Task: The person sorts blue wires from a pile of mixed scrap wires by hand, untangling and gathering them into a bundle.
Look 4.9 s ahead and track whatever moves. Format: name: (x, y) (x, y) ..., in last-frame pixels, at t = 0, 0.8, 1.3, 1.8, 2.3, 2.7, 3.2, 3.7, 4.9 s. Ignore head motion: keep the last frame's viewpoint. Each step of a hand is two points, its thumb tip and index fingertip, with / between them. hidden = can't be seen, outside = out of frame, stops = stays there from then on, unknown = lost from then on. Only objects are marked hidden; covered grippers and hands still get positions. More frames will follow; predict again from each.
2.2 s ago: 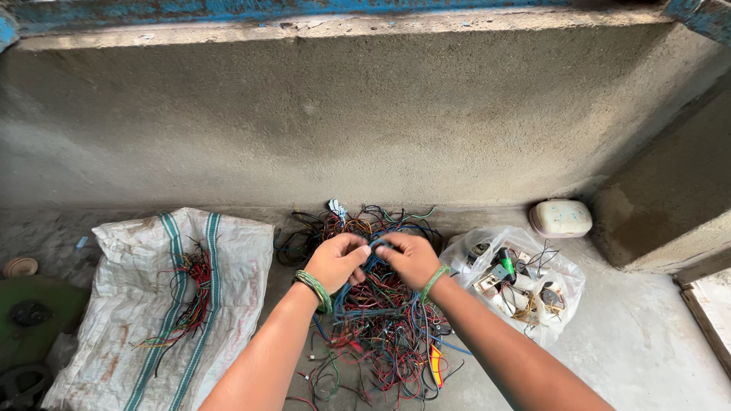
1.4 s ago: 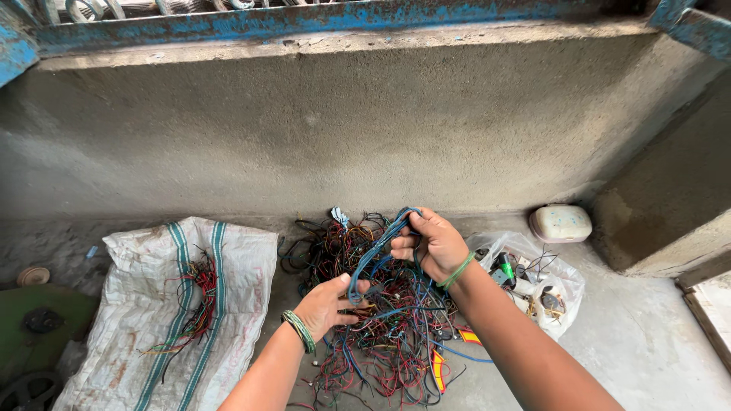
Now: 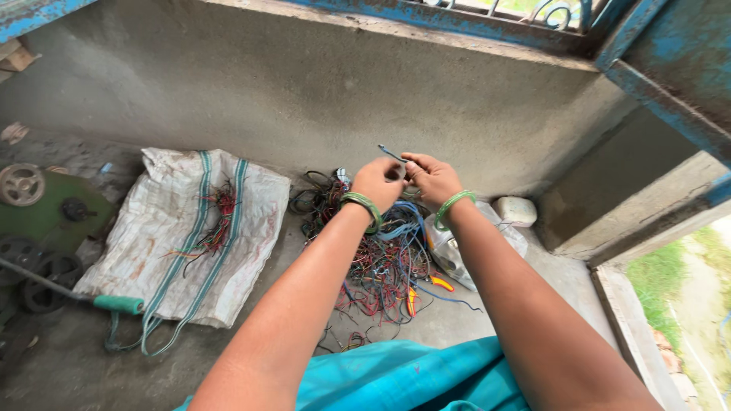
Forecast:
bundle of blue wires: (400, 223) (406, 236) (402, 219) (410, 218) (373, 205) (320, 195) (286, 178) (318, 173) (397, 201)
left hand: (405, 182)/(399, 175) (401, 179)/(408, 169) (409, 187)/(406, 169) (406, 164)/(409, 165) (322, 145)/(324, 145) (264, 135)/(271, 132) (225, 136)/(225, 136) (295, 124)/(293, 116) (385, 154)/(392, 150)
right hand: (408, 164)/(402, 157) (405, 180)/(405, 174) (415, 175)/(414, 166) (429, 157)/(426, 154) (475, 173)/(470, 174) (540, 187)/(538, 185) (560, 208)/(552, 207) (493, 157)/(493, 151) (431, 143)/(423, 147)

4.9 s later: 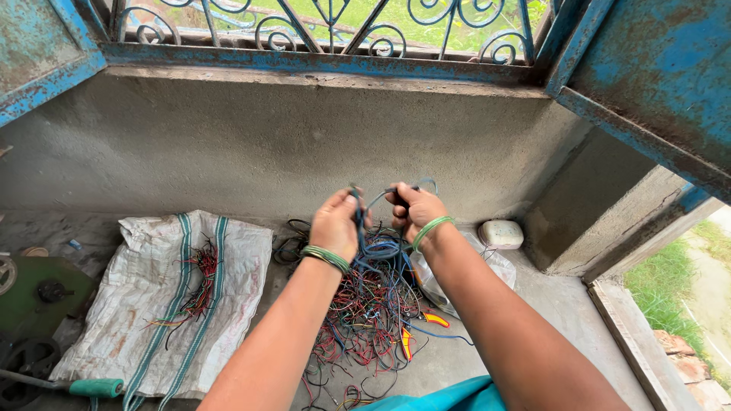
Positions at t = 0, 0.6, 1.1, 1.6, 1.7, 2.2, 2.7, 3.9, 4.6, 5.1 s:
bundle of blue wires: (375, 242) (376, 246) (374, 254) (350, 215) (352, 220) (296, 250) (313, 257) (339, 238) (359, 240) (379, 238)
left hand: (357, 198)/(362, 193) (358, 196)/(363, 194) (354, 197)/(349, 197) (230, 167)/(241, 165) (204, 159)/(217, 159) (60, 140)/(81, 137) (273, 172)/(280, 181) (290, 199)/(299, 200) (348, 200)/(358, 203) (371, 217)/(382, 220)
right hand: (401, 181)/(394, 185) (378, 189)/(379, 191) (374, 205)/(375, 205) (420, 205)/(422, 211) (420, 209)/(423, 218) (451, 223)/(459, 227) (409, 195)/(414, 208) (405, 193)/(408, 202) (376, 209)/(372, 198) (381, 196)/(377, 195)

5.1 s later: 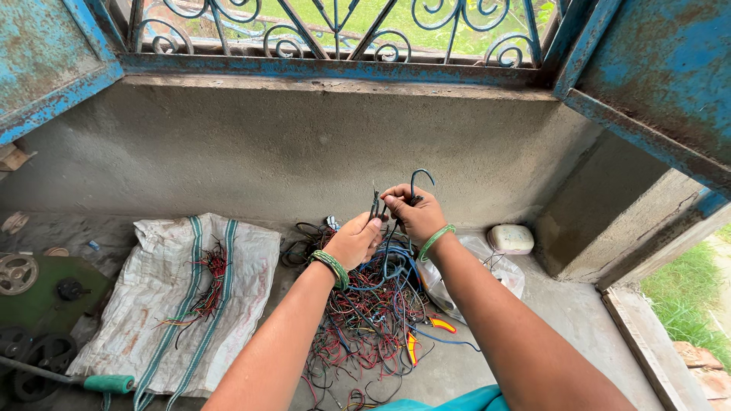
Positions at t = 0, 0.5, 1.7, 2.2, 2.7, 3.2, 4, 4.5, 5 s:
bundle of blue wires: (386, 242) (358, 244) (336, 204) (325, 235) (340, 218) (339, 211) (315, 230) (356, 215) (334, 206)
left hand: (378, 221)/(389, 224) (352, 186)/(356, 201) (314, 149)/(328, 163) (316, 150)/(326, 168) (338, 173)/(344, 176) (341, 171)/(350, 184) (332, 184)/(339, 200) (363, 175)/(371, 185) (307, 167)/(319, 176)
right hand: (389, 200)/(384, 199) (366, 241)/(366, 218) (336, 239)/(339, 241) (362, 222)/(362, 214) (347, 234)/(346, 230) (355, 222)/(357, 229) (390, 193)/(376, 199) (359, 210)/(361, 194) (341, 231)/(344, 239)

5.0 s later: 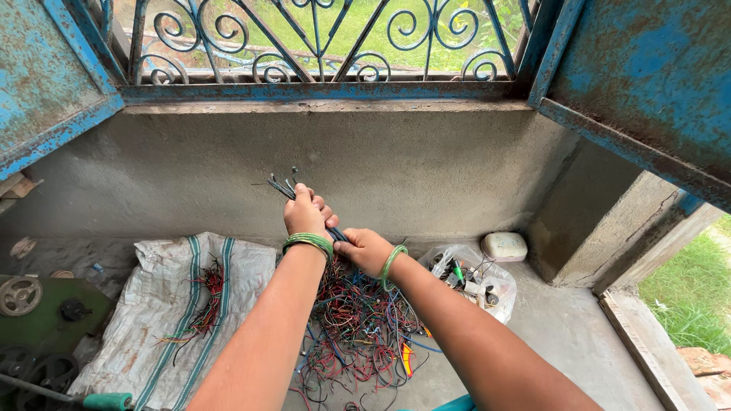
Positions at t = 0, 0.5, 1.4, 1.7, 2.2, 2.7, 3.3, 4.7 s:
bundle of blue wires: (326, 223) (326, 218) (353, 255) (358, 263) (360, 262) (355, 267) (348, 241) (327, 216)
left hand: (299, 186)/(311, 195) (308, 192)/(321, 202) (340, 252)/(330, 266) (350, 270)/(342, 290) (357, 295)/(352, 291) (360, 290)/(338, 284) (352, 250)/(338, 268) (325, 187)/(334, 213)
right hand: (334, 246)/(338, 253) (337, 252)/(340, 260) (379, 252)/(355, 216) (373, 241)/(344, 223) (368, 246)/(366, 243) (365, 256)/(369, 255) (372, 244)/(364, 231) (337, 269)/(342, 243)

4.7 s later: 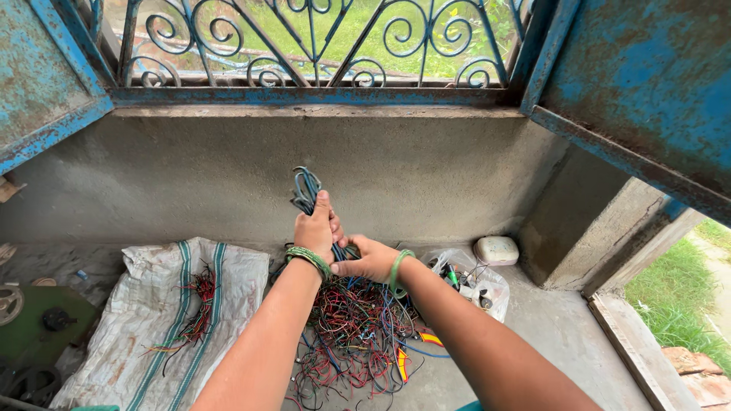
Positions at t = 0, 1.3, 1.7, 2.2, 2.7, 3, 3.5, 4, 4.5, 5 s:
bundle of blue wires: (322, 219) (271, 303) (281, 304) (285, 314) (302, 301) (291, 302) (300, 308) (288, 293) (255, 304) (259, 319)
left hand: (321, 190)/(329, 217) (273, 282)/(280, 301) (288, 286)/(289, 306) (292, 293)/(292, 312) (312, 286)/(311, 303) (300, 285)/(300, 305) (307, 298)/(303, 313) (297, 277)/(297, 292) (260, 286)/(267, 298) (263, 301)/(268, 314)
right hand: (333, 273)/(337, 246) (331, 335)/(329, 330) (325, 351)/(315, 344) (330, 367)/(327, 357) (331, 358)/(328, 354) (322, 362)/(326, 355) (335, 348)/(329, 346) (318, 316)/(316, 311) (303, 347)/(304, 344) (319, 359)/(324, 352)

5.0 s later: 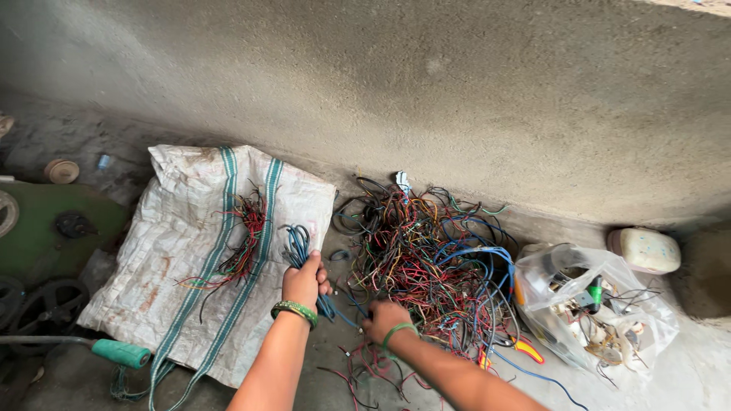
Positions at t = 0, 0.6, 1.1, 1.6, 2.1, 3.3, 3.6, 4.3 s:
bundle of blue wires: (308, 272) (355, 277) (320, 255) (324, 260) (324, 246) (339, 262) (310, 246) (358, 263)
left hand: (316, 251)/(319, 267) (361, 263)/(371, 269) (333, 234)/(334, 249) (327, 238)/(336, 247) (320, 227)/(336, 234) (342, 240)/(346, 247) (310, 222)/(313, 229) (371, 250)/(373, 263)
right hand: (368, 323)/(375, 315) (377, 311)/(378, 304) (374, 261)/(375, 252) (373, 251)/(373, 237) (381, 255)/(381, 251) (354, 274)/(360, 280) (364, 280)/(372, 290) (367, 289)/(372, 279)

